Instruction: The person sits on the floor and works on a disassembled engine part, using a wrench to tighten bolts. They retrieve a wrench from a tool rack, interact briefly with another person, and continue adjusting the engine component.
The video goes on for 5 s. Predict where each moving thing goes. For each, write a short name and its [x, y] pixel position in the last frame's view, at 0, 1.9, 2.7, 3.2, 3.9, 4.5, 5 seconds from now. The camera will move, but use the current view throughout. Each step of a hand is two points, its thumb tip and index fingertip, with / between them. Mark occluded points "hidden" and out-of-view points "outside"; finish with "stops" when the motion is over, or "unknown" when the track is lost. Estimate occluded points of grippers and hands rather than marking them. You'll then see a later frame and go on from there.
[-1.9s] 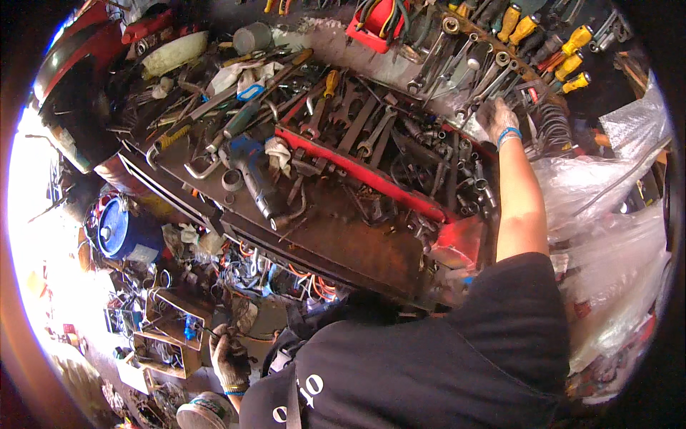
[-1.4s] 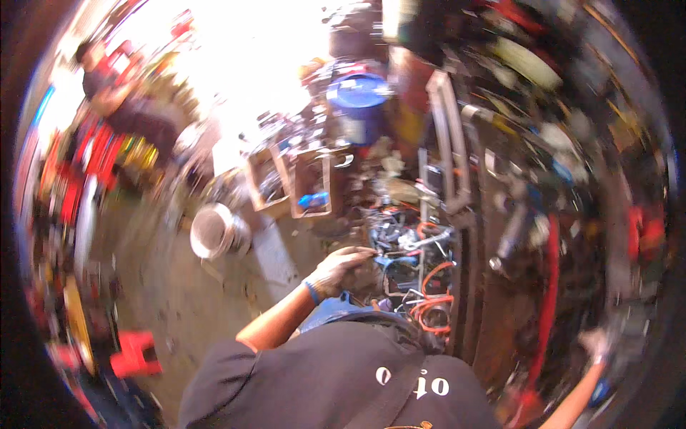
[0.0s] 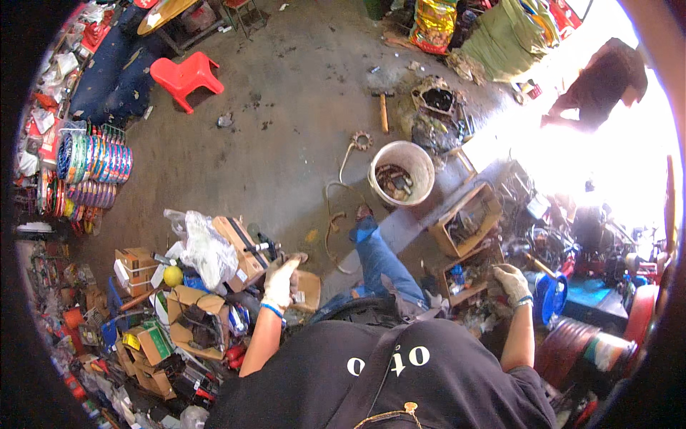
small metal ring wrench: [286, 258] hidden hidden [531, 54] [567, 67] [572, 68] [574, 58]
left hand: [295, 258]/[301, 258] [314, 38]/[318, 41] [450, 19]/[453, 21] [531, 55]/[535, 59] [569, 70]/[570, 73] [574, 69]/[573, 71] [578, 62]/[576, 62]
right hand: [495, 270]/[494, 269] [426, 87]/[427, 90] [447, 87]/[441, 92] [540, 125]/[536, 127] [582, 130]/[579, 129] [604, 126]/[602, 124] [605, 81]/[604, 81]

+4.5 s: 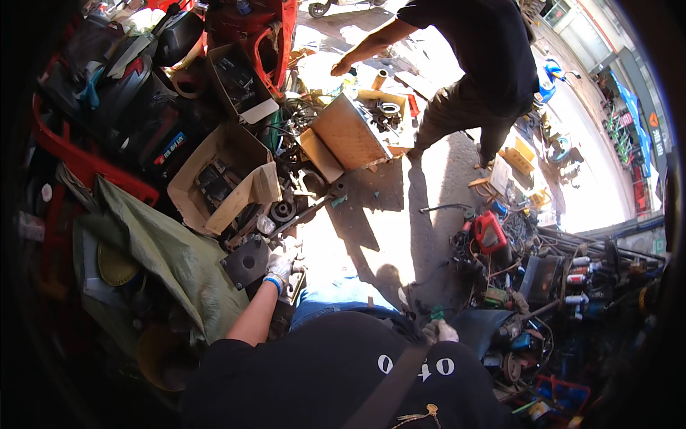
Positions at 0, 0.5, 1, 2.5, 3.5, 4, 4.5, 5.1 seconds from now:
small metal ring wrench: [288, 250] [282, 188] [281, 174] [339, 162] [298, 192] [276, 209] [346, 113] [363, 113]
yellowed plastic bucket with printed label: [330, 73] [330, 73] [387, 84] [393, 91] [390, 90] [388, 90] [394, 111] [393, 107]
crumpled brown rag: hidden hidden [385, 69] [395, 79] [200, 68] hidden hidden hidden
left hand: [296, 246]/[300, 242] [298, 187]/[299, 183] [298, 171]/[296, 169] [348, 156]/[347, 158] [299, 240]/[294, 241] [291, 201]/[287, 202] [356, 110]/[354, 115] [374, 109]/[362, 117]
right hand: [438, 315]/[431, 321] [414, 119]/[412, 115] [393, 68]/[397, 62] [394, 94]/[393, 90] [216, 44]/[216, 43] [389, 84]/[393, 77] [382, 116]/[386, 115] [400, 105]/[397, 98]

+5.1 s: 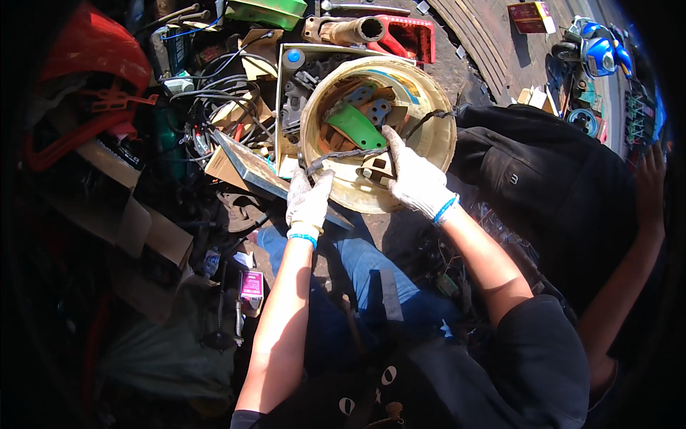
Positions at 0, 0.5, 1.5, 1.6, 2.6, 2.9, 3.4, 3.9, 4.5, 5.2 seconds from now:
small metal ring wrench: [305, 169] [293, 157] [222, 269] [220, 267] [269, 299] [282, 307] [277, 288] [297, 304] [333, 286] [310, 265]
yellowed plastic bucket with printed label: [377, 134] [368, 128] [373, 121] [373, 121] [373, 121] [373, 121] [373, 121] [372, 117] [384, 147] [455, 348]
round metal starter cup with holes: [377, 172] [425, 217] [434, 324] [433, 325] hidden hidden hidden hidden hidden hidden
green metal plate with holes: [356, 125] [356, 125] [356, 125] [356, 125] [356, 125] [356, 125] [356, 125] [356, 125] [363, 150] [418, 323]
blue-grey perforated metal brackets: [372, 104] [372, 104] [372, 104] [372, 104] [372, 104] [372, 104] [372, 104] [372, 104] [382, 131] [448, 333]
left hand: [331, 171]/[307, 165] [319, 161]/[294, 155] [232, 277]/[235, 274] [231, 276]/[233, 273] [312, 316]/[309, 311] [283, 315]/[286, 308] [284, 297]/[287, 287] [311, 303]/[307, 292] [346, 283]/[342, 272] [321, 263]/[318, 251]
right hand: [390, 174]/[391, 131] [434, 235]/[422, 216] [434, 330]/[428, 323] [432, 330]/[427, 323] [394, 377]/[396, 373] [389, 336]/[387, 333] [397, 292]/[402, 274] [382, 126]/[379, 115] [390, 219]/[398, 202] [479, 345]/[478, 316]

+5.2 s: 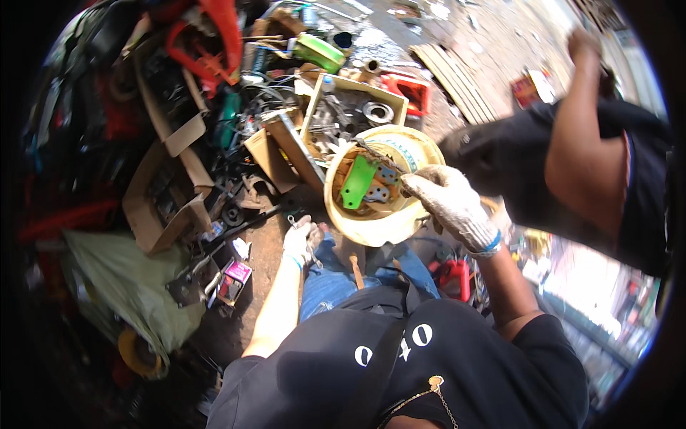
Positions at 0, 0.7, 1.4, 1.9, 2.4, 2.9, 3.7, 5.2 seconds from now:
small metal ring wrench: [296, 226] [335, 222] [398, 293] [468, 398] [442, 424] [485, 413] [440, 264] [381, 215]
yellowed plastic bucket with printed label: [384, 186] [426, 331] [386, 332] [434, 383] [427, 376] [458, 372] [446, 300] [387, 240]
green metal plate with holes: [358, 181] [456, 373] hidden hidden hidden [414, 414] stops
left hand: [306, 225]/[307, 218] [346, 239]/[347, 235] [400, 301]/[393, 296] [460, 401]/[462, 398] [439, 421]/[441, 423] [478, 414]/[478, 411] [449, 267]/[446, 264] [397, 215]/[394, 218]
right hand: [406, 183]/[413, 189] [467, 382]/[462, 368] [448, 414]/[442, 410] outside [399, 418]/[399, 417] [423, 426]/[426, 423] [509, 369]/[501, 366] [363, 387]/[360, 381]

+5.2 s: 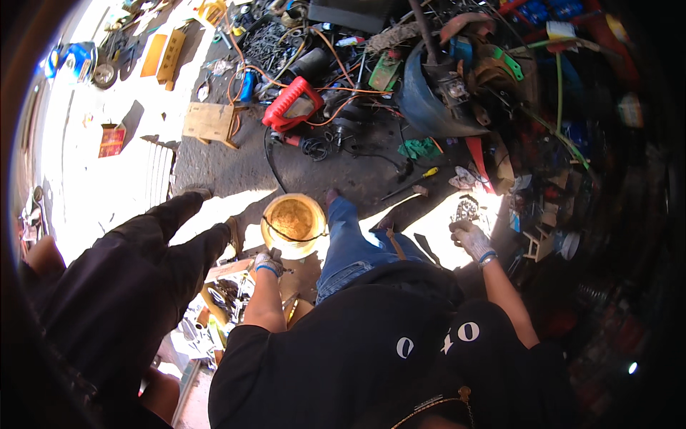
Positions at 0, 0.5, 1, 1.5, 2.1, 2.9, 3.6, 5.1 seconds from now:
small metal ring wrench: [273, 261] [287, 193] hidden hidden [532, 301] [511, 317] [525, 320] [495, 306]
left hand: [265, 245]/[270, 244] [296, 193]/[296, 190] [398, 193]/[394, 192] [482, 213]/[478, 208] [532, 294]/[534, 295] [556, 250]/[552, 250] [562, 277]/[559, 275] [543, 284]/[541, 283]
right hand: [454, 230]/[449, 229] [448, 289]/[445, 289] [423, 327]/[422, 327] [449, 328]/[446, 327] [536, 301]/[534, 299] [511, 316]/[507, 317] [526, 316]/[527, 315] [497, 300]/[496, 299]

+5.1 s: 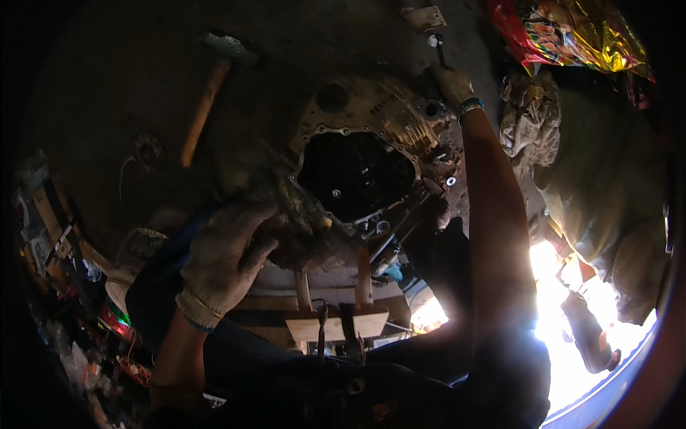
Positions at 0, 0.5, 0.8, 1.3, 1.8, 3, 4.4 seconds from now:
small metal ring wrench: [441, 56] [451, 74] [447, 124] [375, 270] [377, 302] [317, 306] [337, 286]
small engine block: [362, 156] [346, 175] [314, 237] [309, 266] [339, 291] [300, 294] [305, 299]
left hand: [278, 240]/[268, 209] [251, 251]/[248, 215] [279, 255]/[258, 202] [288, 245]/[291, 221] [338, 291]/[350, 276] [286, 268]/[287, 240] [298, 274]/[286, 246]
right hand: [434, 80]/[430, 77] [428, 92]/[426, 89] [405, 151]/[408, 137] [344, 290]/[337, 260] [376, 317]/[385, 299] [324, 321]/[312, 317] [354, 307]/[356, 285]

